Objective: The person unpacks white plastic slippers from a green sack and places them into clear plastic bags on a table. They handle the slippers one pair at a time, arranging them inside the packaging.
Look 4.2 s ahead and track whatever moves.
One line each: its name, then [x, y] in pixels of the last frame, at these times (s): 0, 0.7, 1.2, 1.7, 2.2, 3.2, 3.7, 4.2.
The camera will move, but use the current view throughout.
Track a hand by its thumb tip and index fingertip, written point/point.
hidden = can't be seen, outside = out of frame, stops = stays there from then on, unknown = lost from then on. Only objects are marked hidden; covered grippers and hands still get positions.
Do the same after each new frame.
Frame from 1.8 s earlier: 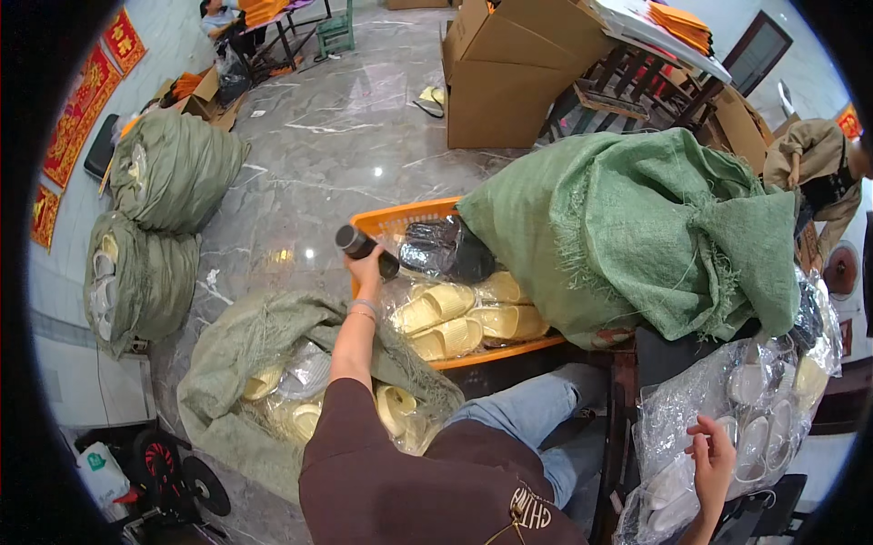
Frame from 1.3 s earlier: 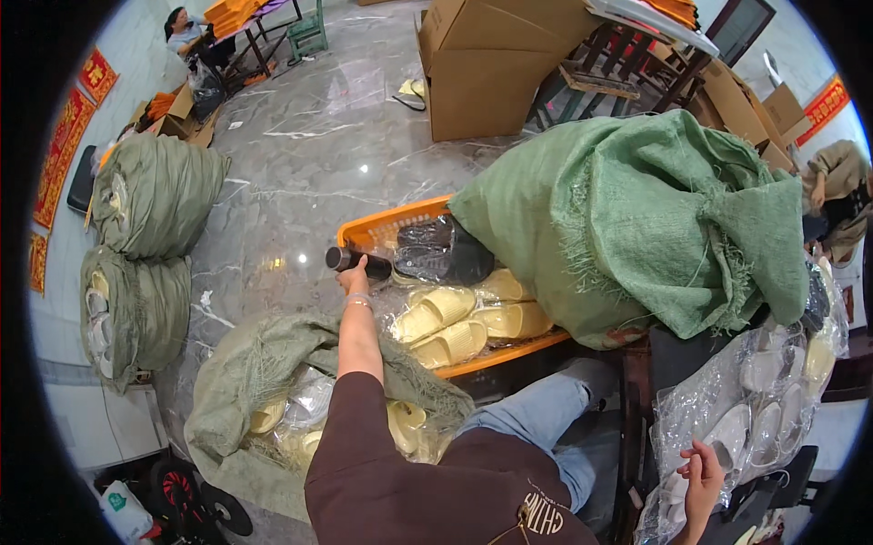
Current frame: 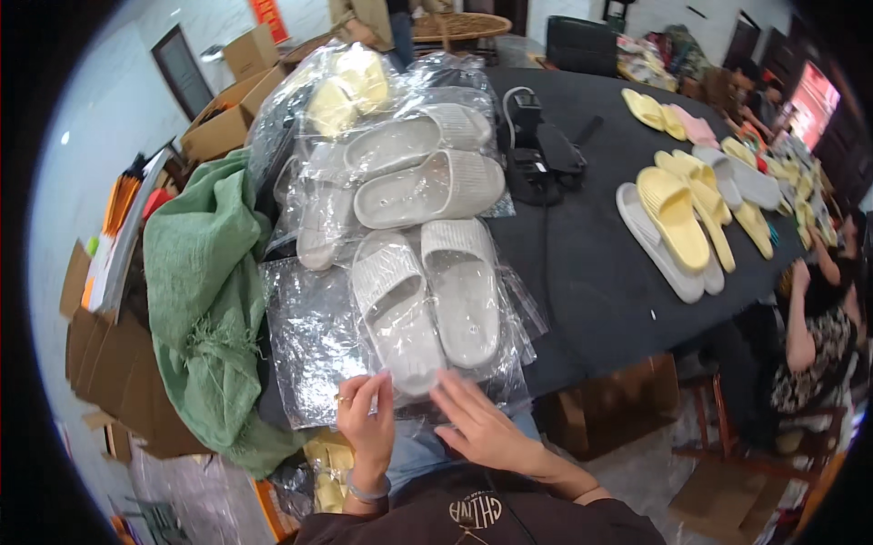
pair of white slippers: [426, 300] [450, 316] [424, 298] [416, 328] [402, 320] [336, 325] [395, 355] [461, 328]
clear plastic bag: [436, 313] [470, 336] [441, 318] [433, 345] [413, 321] [401, 318] [395, 317] [358, 335]
left hand: [385, 389]/[372, 372] [359, 365]/[342, 341] [374, 368]/[352, 338] [263, 343]/[304, 335] [321, 337]/[320, 345] [299, 359]/[275, 347] [337, 370]/[320, 344] [300, 278]/[292, 283]
right hand: [447, 426]/[446, 389] [451, 307]/[464, 285] [420, 264]/[434, 258] [434, 325]/[425, 315] [404, 324]/[387, 310] [439, 277]/[430, 250] [397, 347]/[390, 336] [469, 318]/[469, 301]

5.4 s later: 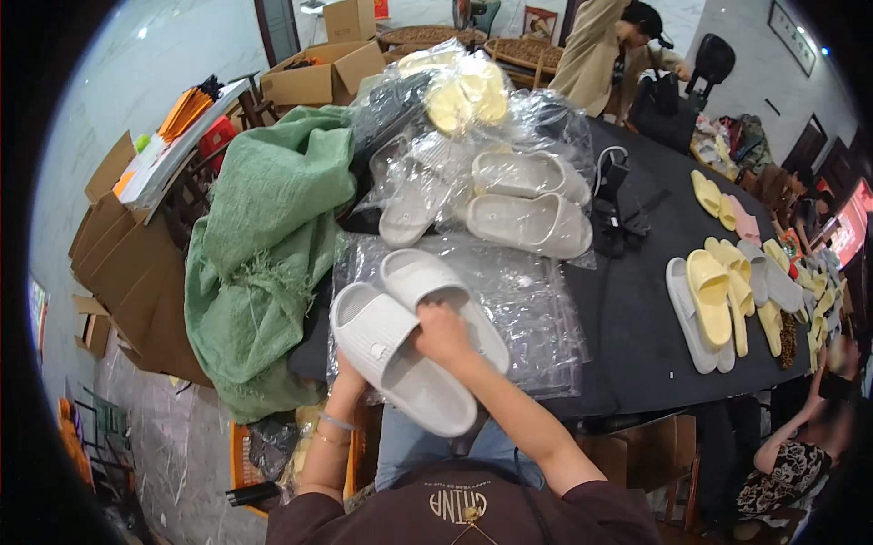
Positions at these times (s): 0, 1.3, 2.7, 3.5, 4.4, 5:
pair of white slippers: [420, 338] [491, 328] [649, 344] [639, 356] [401, 331] [477, 330]
clear plastic bag: [471, 313] [423, 322] [454, 312] [465, 312] [469, 330] [443, 338]
left hand: [376, 342]/[370, 321] [362, 356]/[348, 358] [373, 346]/[364, 329] [390, 323]/[370, 329] [350, 347]/[331, 322] [353, 354]/[353, 343]
right hand: [423, 334]/[421, 321] [508, 313]/[509, 298] [608, 388]/[599, 375] [594, 399]/[588, 388] [411, 319]/[411, 300] [486, 319]/[491, 308]

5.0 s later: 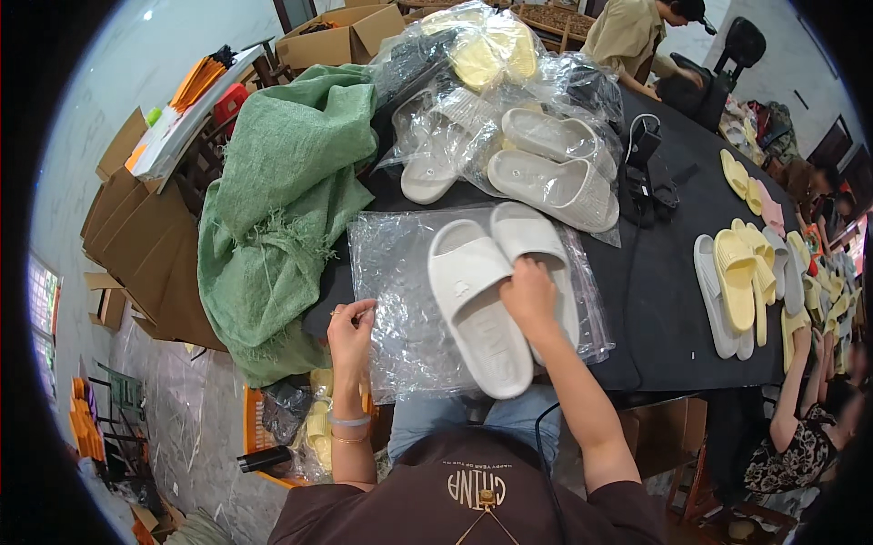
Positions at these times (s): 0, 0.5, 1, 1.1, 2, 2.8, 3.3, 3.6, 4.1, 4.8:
pair of white slippers: [502, 293] [516, 292] [514, 293] [514, 294] [521, 292] [681, 324] [707, 298] [714, 307] stops
pair of white slippers: [554, 168] [554, 168] [554, 168] [554, 168] [554, 168] [554, 168] [554, 168] [554, 168] [555, 159] [493, 266]
clear plastic bag: [554, 170] [554, 170] [554, 170] [554, 170] [554, 170] [554, 170] [554, 170] [554, 170] [555, 163] [500, 266]
left hand: [370, 314]/[370, 303] [418, 268]/[417, 238] [396, 258]/[383, 225] [413, 287]/[401, 247] [420, 270]/[407, 239] [423, 270]/[410, 239] unknown
right hand: [511, 282]/[517, 270] [527, 278]/[536, 266] [526, 278]/[535, 267] [526, 276]/[535, 266] [519, 283]/[526, 270] [694, 309]/[694, 305] [718, 292]/[721, 285] [640, 227]/[650, 197] [580, 195]/[576, 180] [496, 173]/[516, 183]

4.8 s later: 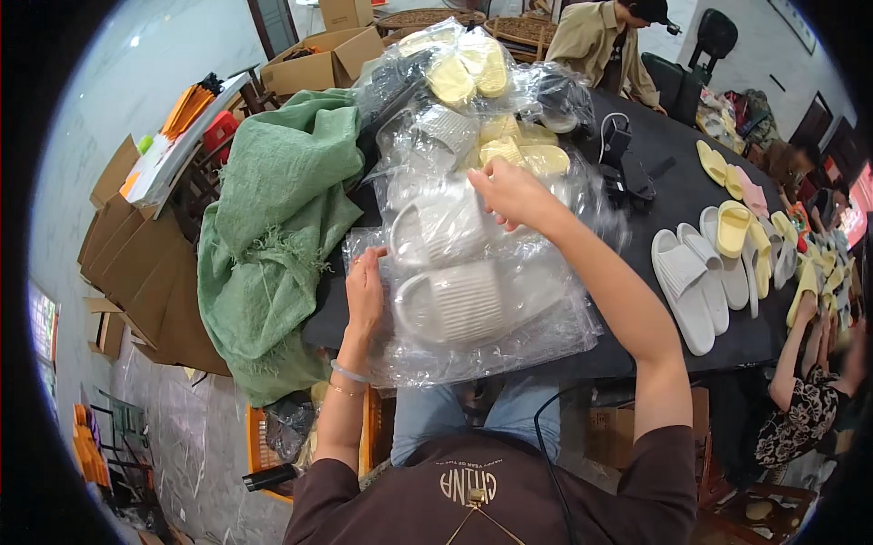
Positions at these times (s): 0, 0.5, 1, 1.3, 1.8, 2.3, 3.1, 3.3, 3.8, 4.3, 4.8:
pair of white slippers: [477, 266] [473, 276] [471, 277] [472, 274] [463, 267] [513, 247] [689, 226] [652, 214] [417, 305] [521, 271] [525, 269]
clear plastic bag: [484, 266] [490, 278] [489, 278] [489, 273] [482, 279] [496, 263] [467, 294] [474, 292] [484, 287] [453, 300] [453, 298]
left hand: [376, 254]/[383, 251] [399, 265]/[385, 258] [391, 263]/[380, 254] [385, 267]/[382, 257] [374, 265]/[375, 253] [369, 226]/[388, 218] [351, 281]/[364, 294] [359, 295]/[363, 303] [388, 328]/[377, 303] [395, 309]/[379, 280] [379, 227]/[370, 227]
right hand: [473, 179]/[493, 187] [587, 226]/[598, 241] [602, 241]/[596, 234] [528, 276]/[514, 248] [481, 259]/[480, 254] [516, 246]/[518, 245] [661, 248]/[653, 257] [638, 213]/[630, 223] [405, 294]/[418, 288] [518, 256]/[532, 260] [524, 251]/[540, 250]

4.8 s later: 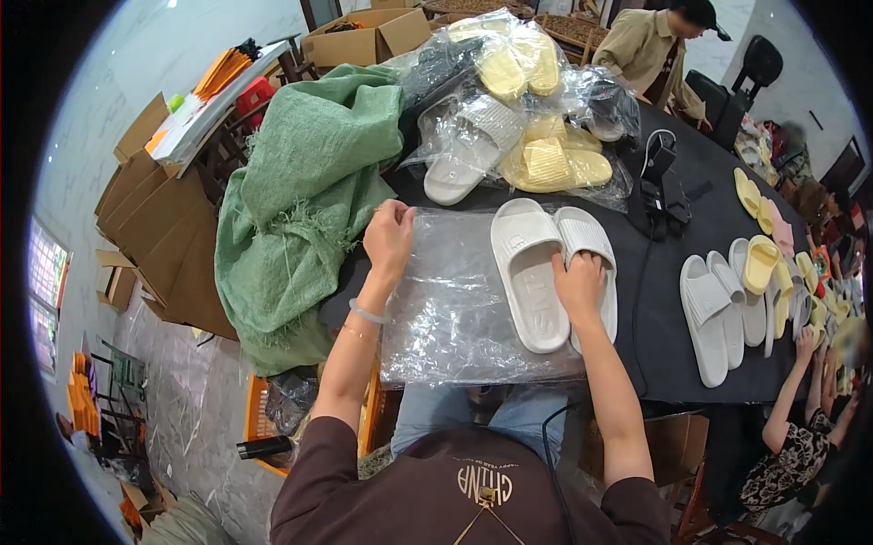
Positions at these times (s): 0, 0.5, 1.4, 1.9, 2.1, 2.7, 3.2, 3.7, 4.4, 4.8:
pair of white slippers: [554, 275] [534, 273] [550, 291] [552, 289] [556, 285] [562, 278] [464, 301] [532, 286] [621, 275] [664, 329]
clear plastic bag: [477, 296] [478, 300] [478, 300] [475, 297] [482, 286] [485, 292] [505, 283] [497, 286] stops
left hand: [411, 213]/[401, 212] [405, 261]/[396, 230] [406, 293]/[384, 267] [394, 254]/[373, 237] [404, 243]/[388, 217] [441, 311]/[439, 274] [423, 317]/[420, 288] [431, 297]/[430, 269] [462, 260]/[449, 233] [462, 261]/[449, 234]
right hand: [555, 257]/[571, 258] [538, 265]/[553, 264] [552, 276]/[567, 273] [555, 274]/[571, 271] [557, 270]/[574, 266] [565, 260]/[576, 262] [460, 290]/[471, 283] [527, 271]/[544, 266] [637, 263]/[643, 276] [683, 320]/[683, 314]

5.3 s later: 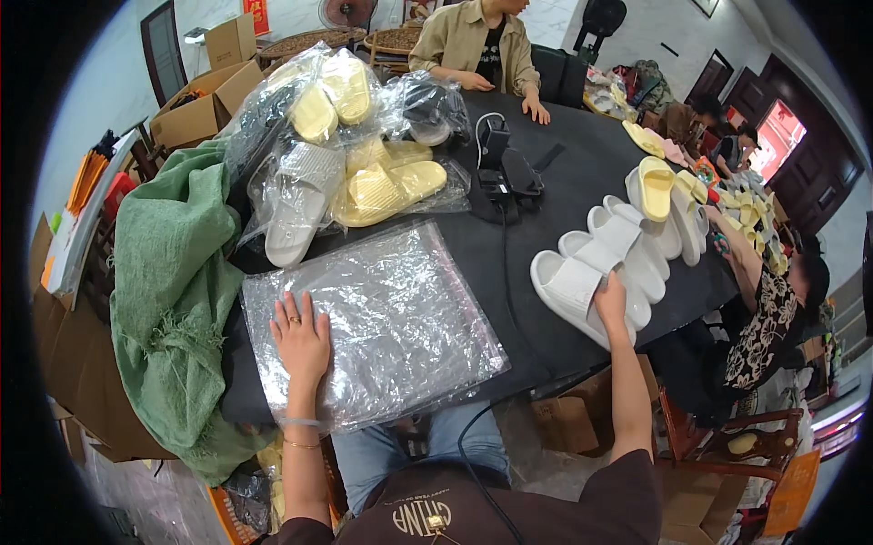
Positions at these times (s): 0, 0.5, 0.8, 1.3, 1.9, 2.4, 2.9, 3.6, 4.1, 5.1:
pair of white slippers: [587, 293] [606, 254] [605, 252] stops
pair of white slippers in a clear bag: [300, 200] [300, 200] [300, 200] [300, 200] [300, 200] [300, 200] [300, 200] [302, 197] [303, 189] [358, 267]
right hand: [600, 277]/[605, 273] [611, 247]/[621, 247] [608, 246]/[619, 246] [608, 235]/[618, 237] [609, 237]/[619, 240] [610, 237]/[621, 238] [611, 237]/[621, 234] [290, 239]/[302, 212] [280, 184]/[304, 170] [418, 276]/[405, 250]

